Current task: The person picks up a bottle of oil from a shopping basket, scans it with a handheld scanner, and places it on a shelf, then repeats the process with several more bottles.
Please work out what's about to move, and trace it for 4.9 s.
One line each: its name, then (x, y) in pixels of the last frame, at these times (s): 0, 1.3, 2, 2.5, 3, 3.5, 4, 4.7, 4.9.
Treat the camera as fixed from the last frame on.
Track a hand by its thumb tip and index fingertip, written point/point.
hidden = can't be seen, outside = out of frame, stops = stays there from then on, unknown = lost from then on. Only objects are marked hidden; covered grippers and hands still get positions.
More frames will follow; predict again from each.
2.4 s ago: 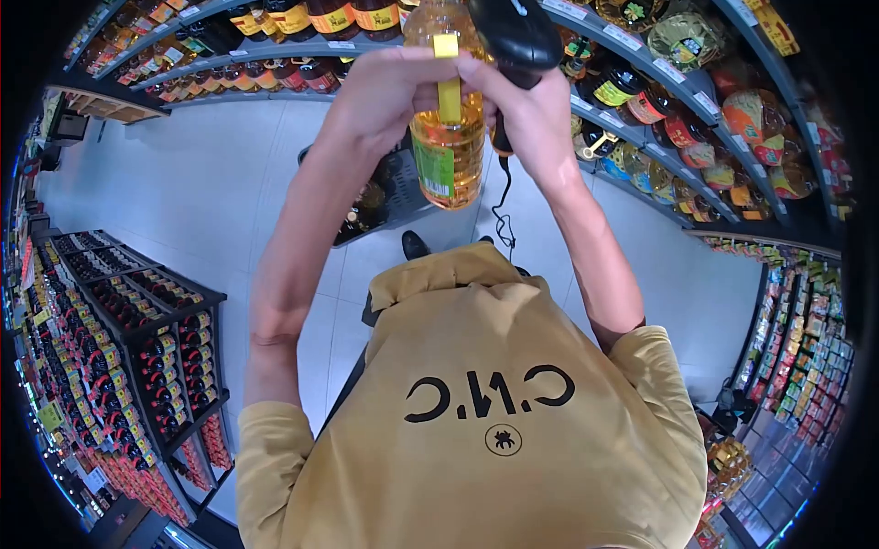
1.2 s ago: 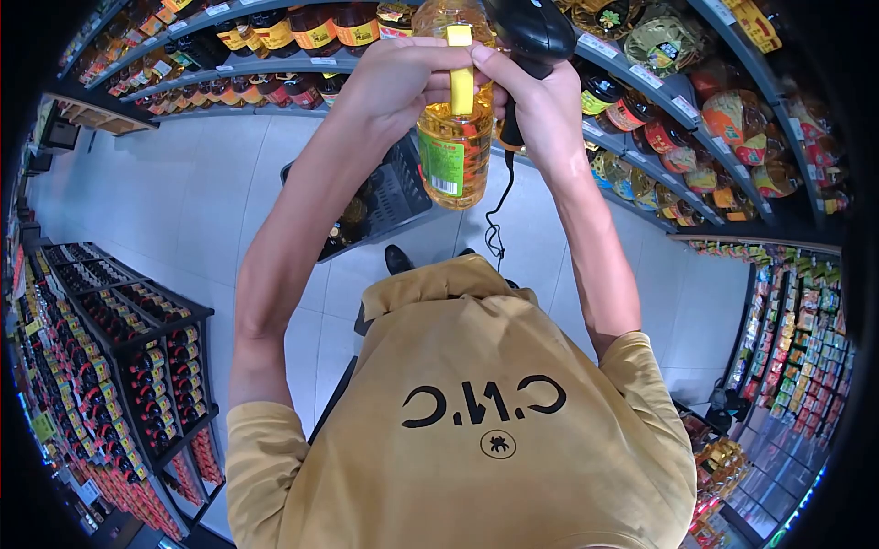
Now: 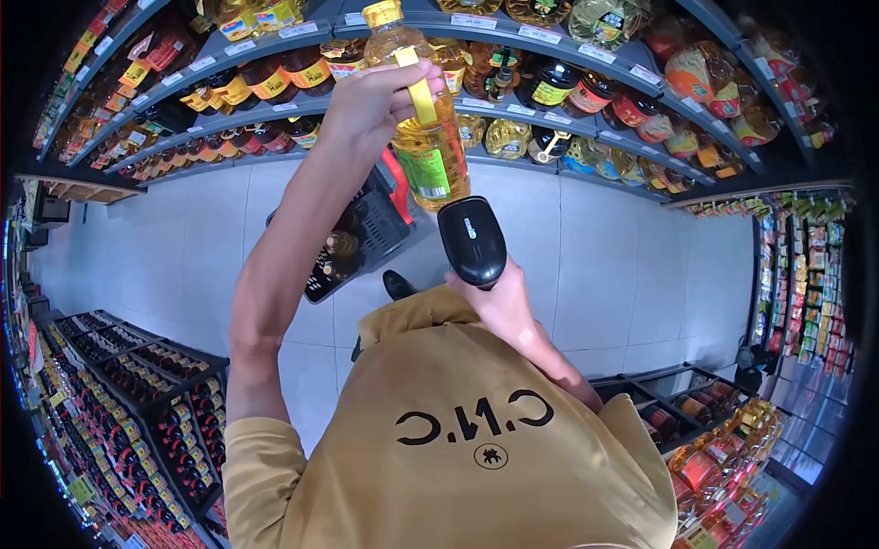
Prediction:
oil bottle with green label and yellow cap: (419, 117) (411, 112) (408, 135) (433, 194) (416, 202) (389, 213) (371, 221) (413, 222) (452, 223)
black handheld barcode scanner: (472, 242) (495, 228) (510, 195) (503, 182) (472, 190) (446, 204) (425, 218) (459, 227) (496, 227)
left hand: (421, 64)/(426, 63) (407, 58)/(413, 57) (418, 110)/(425, 111) (449, 186)/(453, 182) (435, 209)/(441, 205) (409, 226)/(419, 216) (389, 233)/(399, 226) (424, 248)/(427, 240) (459, 243)/(462, 241)
right hand: (453, 277)/(463, 252) (469, 260)/(481, 246) (473, 225)/(487, 215) (467, 213)/(480, 200) (438, 221)/(443, 209) (415, 239)/(419, 226) (393, 251)/(400, 233) (432, 256)/(446, 235) (469, 252)/(483, 237)

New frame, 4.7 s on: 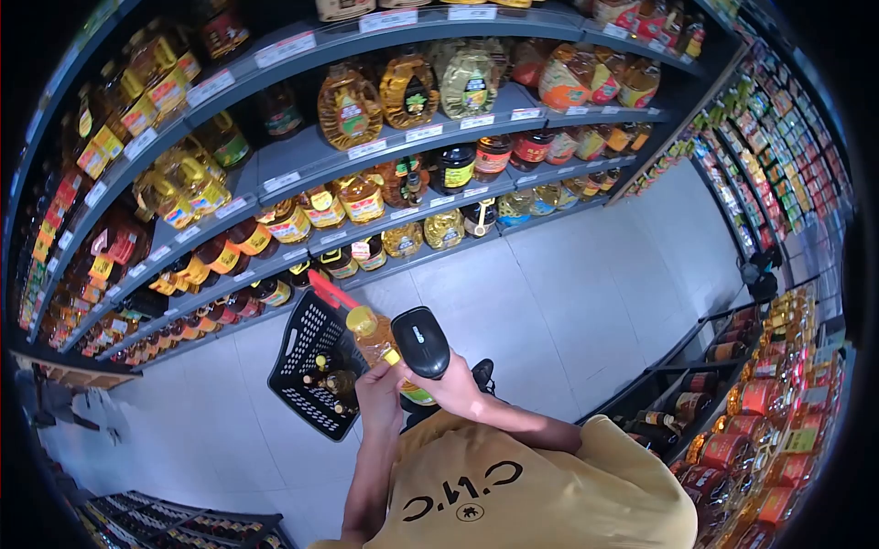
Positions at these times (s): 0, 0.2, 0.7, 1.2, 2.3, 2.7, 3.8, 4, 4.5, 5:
oil bottle with green label and yellow cap: (385, 353) (414, 341) (488, 304) (535, 281) (596, 175) (617, 163) (640, 161) (635, 158) (618, 144) (611, 137)
black handheld barcode scanner: (420, 342) (448, 329) (520, 302) (565, 286) (616, 190) (638, 174) (653, 171) (649, 167) (634, 153) (622, 148)
left hand: (402, 368)/(402, 361) (427, 352)/(429, 351) (496, 323)/(496, 323) (539, 302)/(539, 301) (601, 190)/(602, 189) (617, 183)/(617, 180) (641, 181)/(642, 179) (636, 176)/(637, 176) (620, 161)/(620, 160) (617, 155)/(617, 153)
right hand: (409, 373)/(414, 352) (435, 358)/(443, 341) (512, 327)/(516, 304) (555, 305)/(559, 289) (604, 192)/(607, 193) (631, 176)/(630, 179) (652, 178)/(648, 175) (647, 174)/(645, 171) (631, 158)/(629, 157) (623, 156)/(620, 152)

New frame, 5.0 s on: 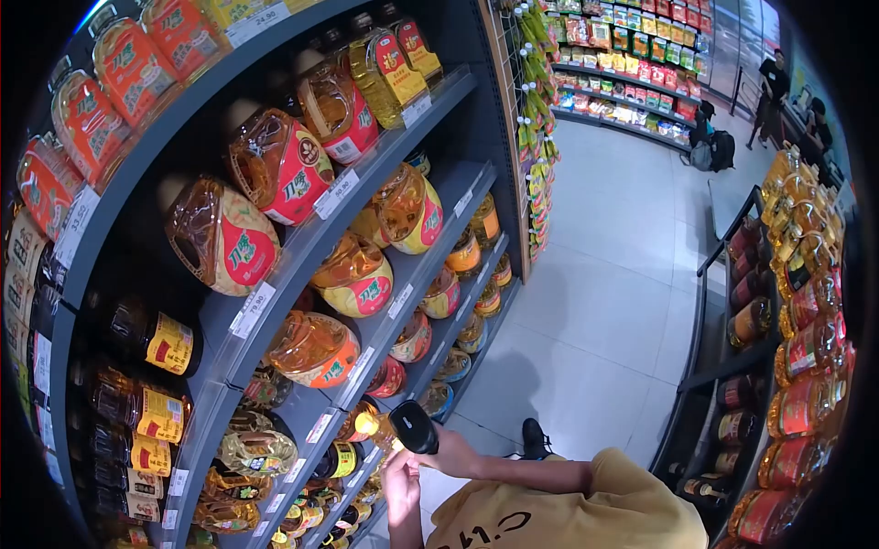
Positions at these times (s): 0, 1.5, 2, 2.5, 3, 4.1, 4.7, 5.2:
oil bottle with green label and yellow cap: (387, 435) (413, 415) (412, 412) (402, 432) (373, 463) (345, 481) (364, 497) (371, 500)
black handheld barcode scanner: (413, 427) (436, 405) (440, 403) (425, 416) (395, 451) (364, 472) (376, 478) (380, 476)
left hand: (410, 451)/(405, 455) (432, 429)/(431, 431) (436, 432)/(434, 433) (425, 448)/(425, 444) (398, 473)/(395, 471) (370, 493)/(368, 495) (382, 501)/(379, 492) (381, 501)/(380, 494)
right hand: (413, 456)/(418, 427) (439, 429)/(438, 415) (443, 430)/(440, 414) (429, 444)/(426, 432) (395, 477)/(397, 453) (365, 499)/(370, 477) (379, 503)/(378, 486) (385, 500)/(383, 493)

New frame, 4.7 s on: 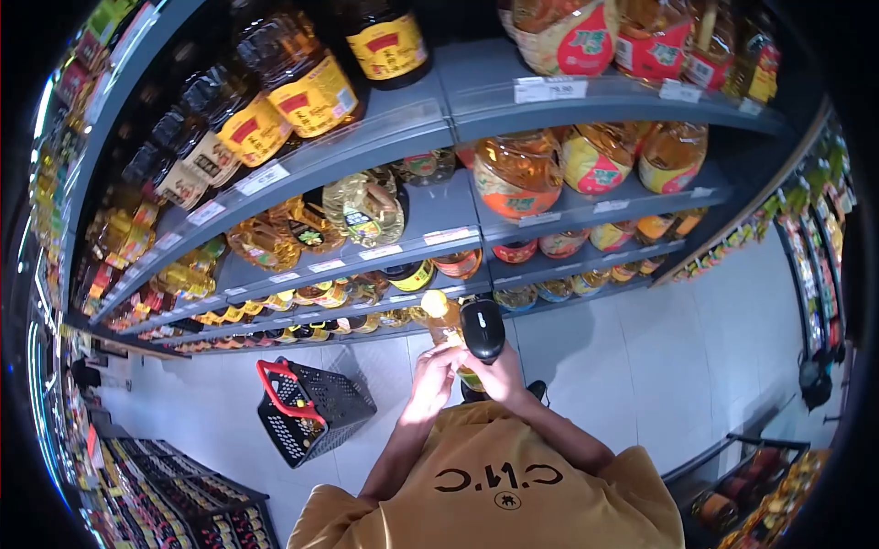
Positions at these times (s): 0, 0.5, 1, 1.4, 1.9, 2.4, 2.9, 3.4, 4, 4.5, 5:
oil bottle with green label and yellow cap: (449, 336) (452, 345) (436, 348) (425, 348) (418, 374) (380, 430) (307, 481) (273, 506) (231, 484) (212, 453) (205, 435)
black handheld barcode scanner: (482, 329) (487, 331) (469, 338) (458, 346) (447, 371) (405, 420) (320, 472) (279, 496) (236, 473) (218, 441) (214, 430)
left hand: (461, 354)/(465, 342) (464, 354)/(467, 346) (448, 361)/(449, 358) (436, 365)/(435, 362) (435, 395)/(434, 386) (402, 444)/(402, 433) (328, 487)/(326, 483) (290, 509)/(288, 508) (241, 486)/(242, 484) (220, 456)/(223, 453) (210, 440)/(213, 436)
right hand: (463, 355)/(474, 337) (467, 356)/(469, 346) (453, 362)/(457, 354) (437, 369)/(451, 356) (438, 399)/(442, 376) (402, 447)/(401, 430) (323, 493)/(321, 475) (286, 515)/(284, 496) (240, 487)/(240, 473) (218, 454)/(220, 441) (215, 446)/(215, 429)

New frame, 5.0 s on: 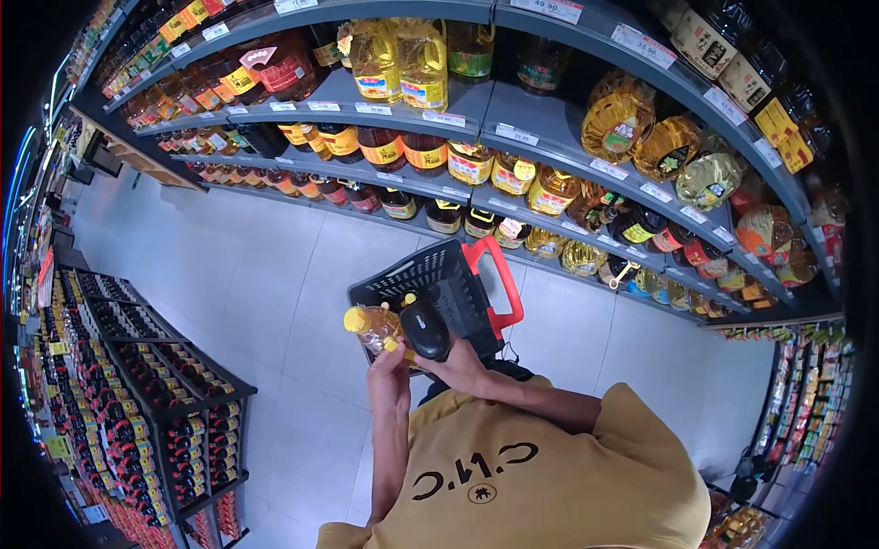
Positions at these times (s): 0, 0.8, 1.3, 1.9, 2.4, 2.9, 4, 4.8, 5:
oil bottle with green label and yellow cap: (385, 334) (372, 328) (376, 326) (378, 327) (377, 326) (376, 328) (423, 344) (565, 320) (570, 301)
black handheld barcode scanner: (424, 329) (415, 327) (421, 327) (422, 327) (422, 325) (422, 326) (475, 335) (622, 299) (621, 292)
left hand: (397, 345)/(403, 338) (385, 338)/(390, 332) (389, 337)/(394, 332) (391, 339)/(396, 332) (390, 338)/(394, 331) (389, 340)/(394, 334) (428, 348)/(431, 342) (561, 325)/(558, 318) (572, 307)/(569, 299)
right hand: (418, 361)/(423, 328) (403, 354)/(410, 325) (408, 355)/(417, 327) (410, 355)/(417, 325) (412, 354)/(418, 326) (409, 354)/(417, 327) (459, 363)/(470, 337) (618, 326)/(615, 313) (618, 316)/(613, 304)

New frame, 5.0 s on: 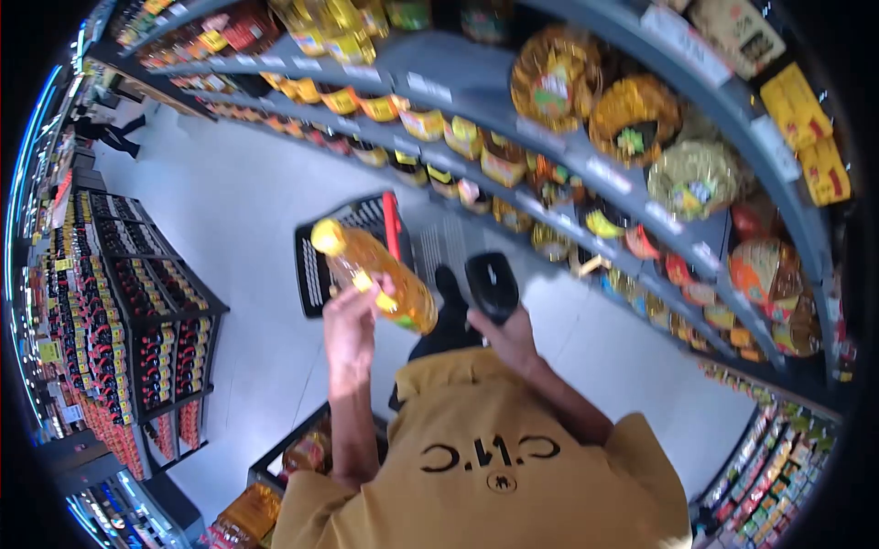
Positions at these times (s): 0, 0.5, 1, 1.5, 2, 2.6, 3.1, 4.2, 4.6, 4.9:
oil bottle with green label and yellow cap: (378, 279) (376, 166) (409, 79) (415, 54) (425, 41) (433, 36) (425, 32) (427, 20) (421, 13) (409, 33)
black handheld barcode scanner: (492, 285) (452, 174) (466, 71) (455, 23) (460, 15) (468, 25) (456, 27) (487, 38) (484, 32) (476, 30)
left hand: (375, 286)/(381, 276) (384, 166)/(391, 162) (400, 49)/(410, 56) (398, 5)/(408, 11) outside outside outside (429, 13)/(424, 12) (449, 2)/outside (450, 7)/outside
right hand: (472, 314)/(482, 298) (428, 209)/(436, 193) (447, 101)/(454, 106) (438, 50)/(444, 48) (441, 15)/(446, 14) (447, 5)/(450, 8) outside/(444, 5) (471, 26)/(474, 30) (464, 36)/(471, 36) (460, 47)/(468, 46)

